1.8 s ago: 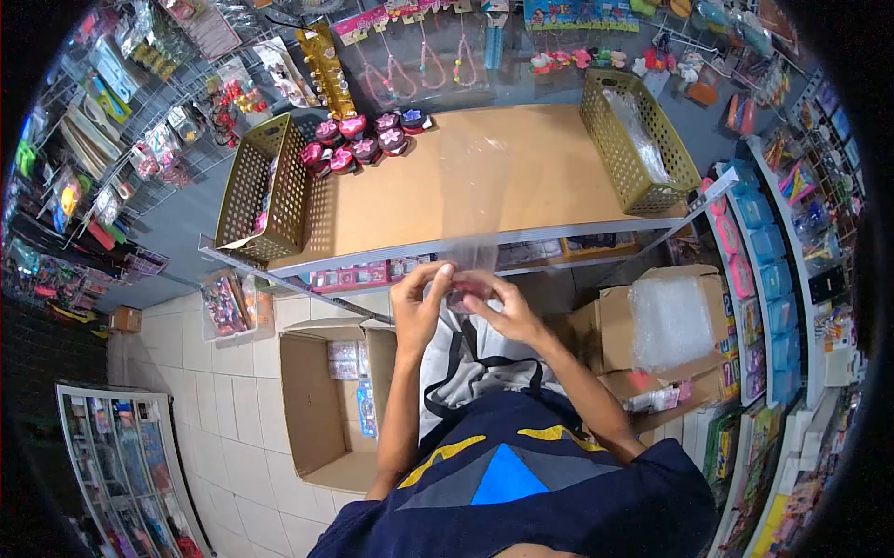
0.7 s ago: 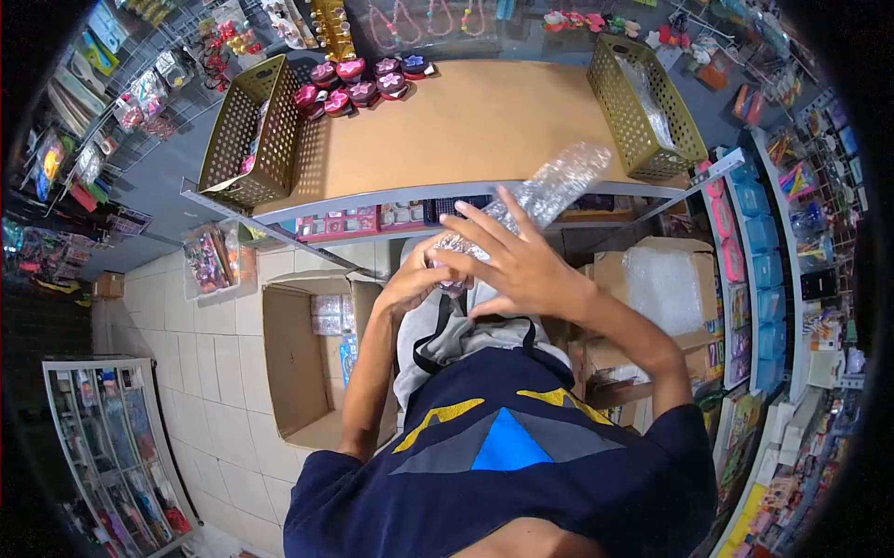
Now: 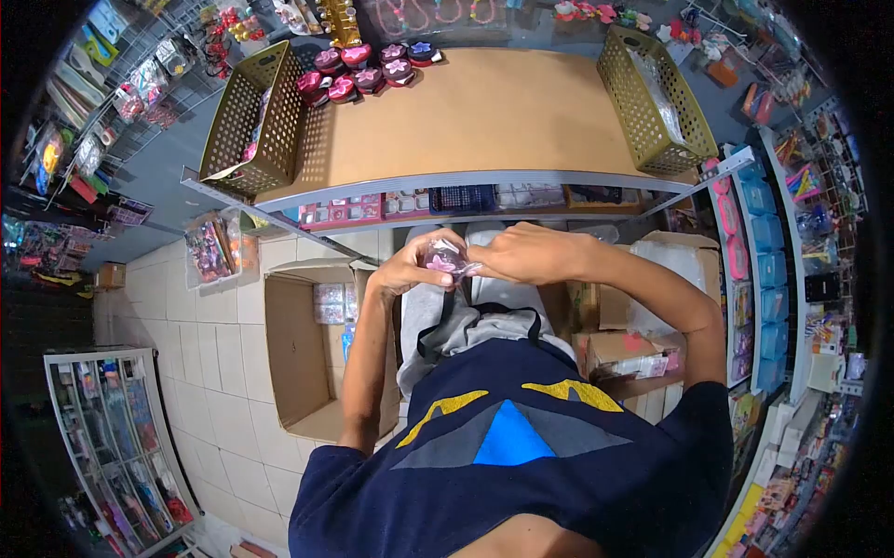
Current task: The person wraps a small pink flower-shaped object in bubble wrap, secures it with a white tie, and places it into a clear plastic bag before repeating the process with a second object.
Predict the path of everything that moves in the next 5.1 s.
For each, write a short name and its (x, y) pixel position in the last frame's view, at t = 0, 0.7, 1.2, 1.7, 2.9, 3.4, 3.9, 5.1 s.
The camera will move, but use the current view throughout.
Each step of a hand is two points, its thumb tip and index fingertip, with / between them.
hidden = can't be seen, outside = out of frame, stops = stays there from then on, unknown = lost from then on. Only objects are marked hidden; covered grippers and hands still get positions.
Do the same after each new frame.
pink flower hair accessory: (444, 258) (458, 260) (450, 244) (451, 257) (432, 251) (452, 266) (449, 266) (497, 275)
clear plastic bag: (461, 261) (477, 258) (470, 238) (534, 296) (511, 207) (487, 269) (528, 323) (527, 235)
left hand: (451, 283)/(461, 252) (479, 279)/(478, 251) (468, 253)/(472, 222) (459, 248)/(464, 232) (450, 248)/(446, 246) (470, 273)/(470, 269) (477, 267)/(480, 254) (523, 280)/(505, 255)
right hand: (478, 279)/(478, 256) (483, 258)/(493, 271) (482, 227)/(487, 254) (478, 232)/(482, 252) (594, 174)/(595, 170) (505, 281)/(496, 266) (528, 280)/(492, 250) (530, 207)/(539, 185)

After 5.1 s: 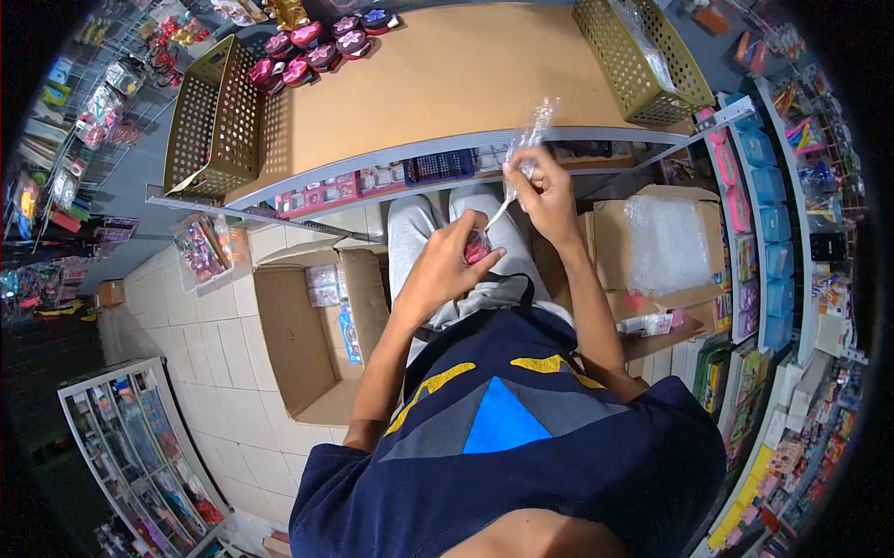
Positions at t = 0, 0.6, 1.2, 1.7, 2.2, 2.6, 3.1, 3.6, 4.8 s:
pink flower hair accessory: (476, 250) (440, 253) (432, 233) (418, 235) (432, 241) (435, 251) (447, 246) (449, 257) (408, 250)
clear plastic bag: (506, 202) (498, 227) (481, 201) (465, 224) (475, 225) (469, 223) (501, 200) (507, 205) (470, 237)
left hand: (505, 253)/(483, 227) (452, 257)/(445, 239) (443, 244)/(436, 219) (430, 240)/(417, 215) (445, 251)/(436, 220) (449, 253)/(434, 219) (459, 260)/(454, 229) (461, 267)/(459, 246) (422, 254)/(403, 230)
right hand: (506, 172)/(515, 146) (518, 232)/(517, 222) (524, 200)/(533, 191) (500, 223)/(507, 229) (535, 263)/(474, 190) (494, 219)/(476, 209) (516, 172)/(542, 136) (542, 149)/(575, 122) (529, 240)/(530, 239)

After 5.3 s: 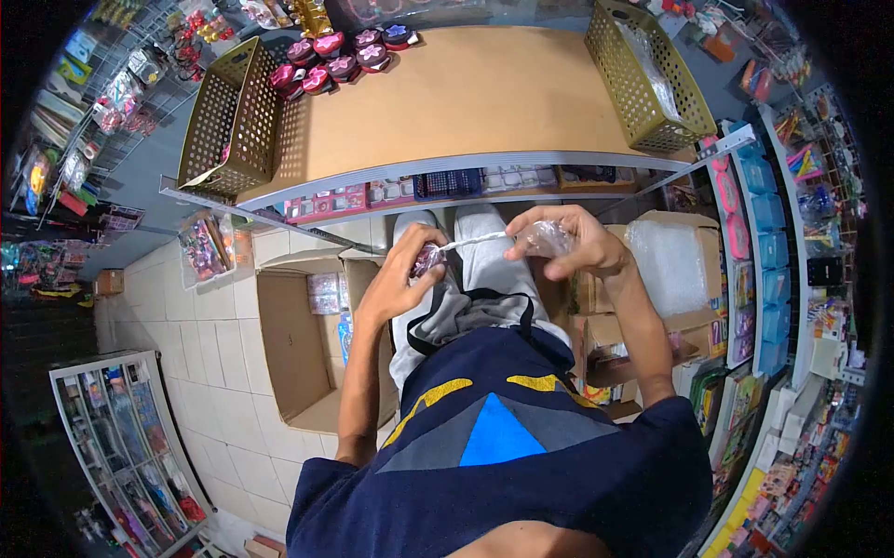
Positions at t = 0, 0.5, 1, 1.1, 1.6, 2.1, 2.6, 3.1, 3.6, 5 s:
pink flower hair accessory: (426, 261) (430, 269) (424, 270) (425, 265) (431, 266) (444, 261) (452, 250) (421, 268) (416, 256) (455, 227)
clear plastic bag: (489, 237) (487, 234) (484, 242) (486, 241) (481, 253) (485, 232) (500, 206) (470, 227) (448, 222) (461, 208)
left hand: (441, 269)/(439, 245) (443, 279)/(438, 254) (436, 278)/(437, 254) (433, 276)/(438, 252) (442, 272)/(430, 249) (460, 275)/(451, 246) (465, 258)/(459, 238) (427, 259)/(440, 253) (435, 262)/(441, 238) (462, 238)/(461, 203)
right hand: (545, 269)/(510, 237) (530, 201)/(521, 188) (548, 228)/(530, 228) (540, 237)/(527, 231) (525, 252)/(513, 249) (528, 244)/(501, 212) (535, 174)/(532, 169) (523, 213)/(517, 198) (513, 196)/(501, 192) (468, 217)/(467, 208)

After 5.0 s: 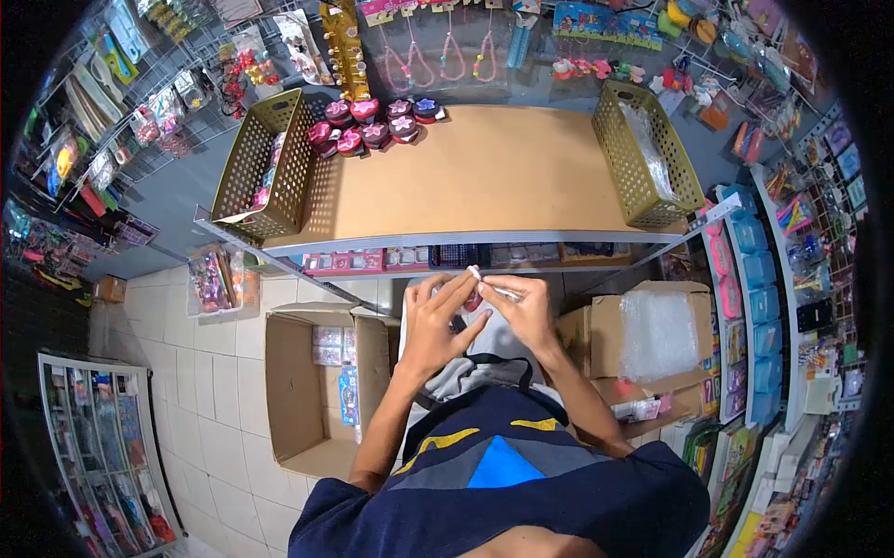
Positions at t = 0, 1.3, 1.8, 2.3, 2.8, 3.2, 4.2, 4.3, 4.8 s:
pink flower hair accessory: (471, 297) (470, 313) (527, 252) (515, 351) (489, 323) (488, 312) (471, 274) (468, 272) (484, 272)
clear plastic bag: (476, 280) (471, 305) (523, 263) (513, 340) (487, 311) (489, 302) (479, 268) stops
left hand: (476, 307)/(478, 276) (464, 299)/(461, 305) (505, 288)/(500, 274) (482, 313)/(474, 304) (455, 305)/(455, 293) (474, 293)/(471, 280) (480, 262)/(473, 256) (482, 265)/(477, 258) (478, 285)/(473, 265)
right hand: (482, 288)/(481, 280) (477, 303)/(488, 301) (516, 299)/(519, 295) (480, 322)/(483, 299) (503, 299)/(498, 283) (505, 291)/(503, 278) (489, 280)/(490, 273) stops

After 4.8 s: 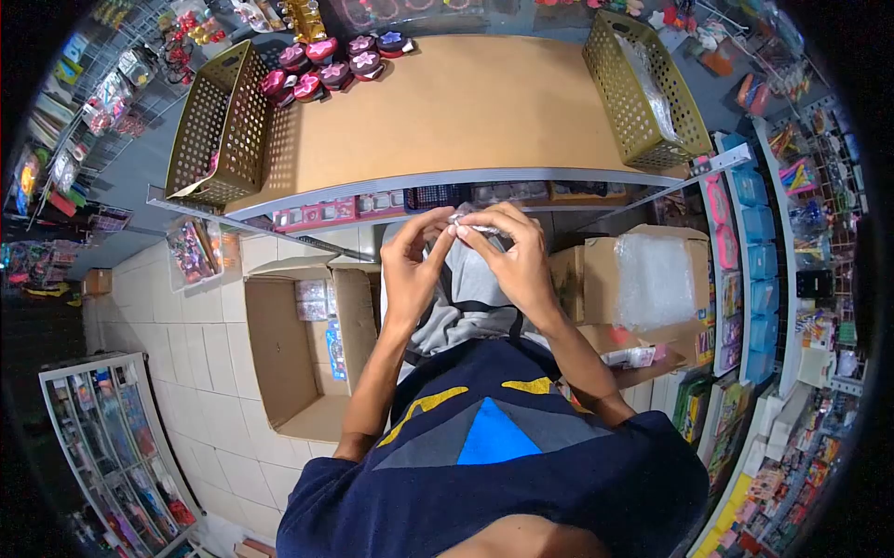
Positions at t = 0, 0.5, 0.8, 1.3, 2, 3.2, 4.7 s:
pink flower hair accessory: (462, 219) (450, 225) (456, 248) (470, 248) (476, 263) (452, 273) hidden
clear plastic bag: (462, 219) (454, 228) (459, 234) (473, 233) (476, 257) (451, 263) (468, 221)
left hand: (456, 233)/(449, 211) (449, 235)/(444, 216) (444, 237)/(445, 220) (456, 239)/(459, 224) (468, 243)/(470, 226) (437, 226)/(432, 219) (456, 216)/(453, 201)
right hand: (466, 233)/(469, 221) (464, 232)/(467, 204) (458, 232)/(470, 223) (472, 230)/(482, 223) (480, 246)/(476, 235) (464, 253)/(466, 241) (454, 238)/(466, 205)

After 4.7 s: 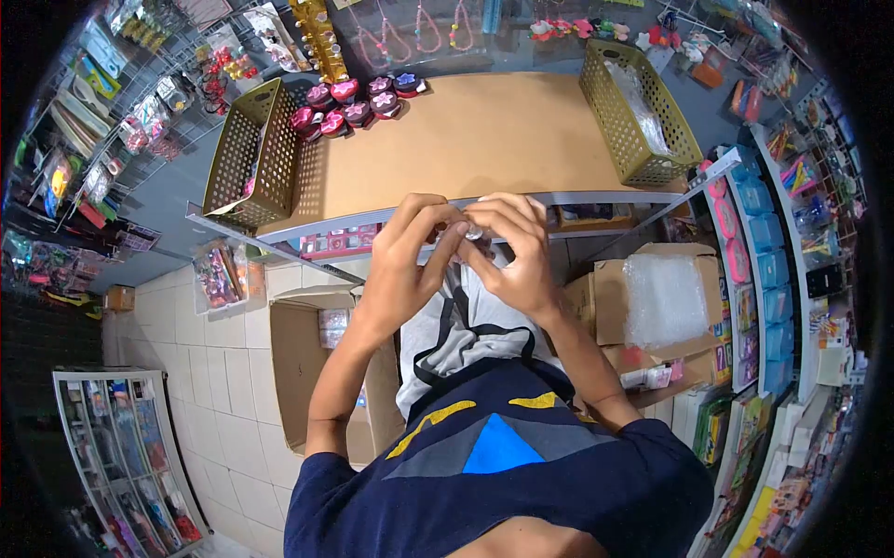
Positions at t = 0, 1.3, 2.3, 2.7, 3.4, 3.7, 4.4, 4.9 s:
pink flower hair accessory: hidden (448, 242) (240, 135) (267, 131) (263, 141) hidden hidden hidden
clear plastic bag: (471, 233) (439, 231) (238, 134) (266, 129) (263, 141) hidden hidden hidden
left hand: (460, 228)/(456, 215) (403, 235)/(387, 214) (232, 129)/(225, 133) (279, 144)/(274, 141) (282, 150)/(275, 134) (277, 159)/(279, 132) (270, 160)/(272, 140) (301, 93)/(298, 79)
right hand: (460, 250)/(470, 221) (446, 263)/(457, 204) (502, 249)/(500, 240) (536, 271)/(536, 264) (511, 288)/(509, 278) (499, 296)/(498, 287) (517, 291)/(516, 280) (663, 103)/(663, 102)

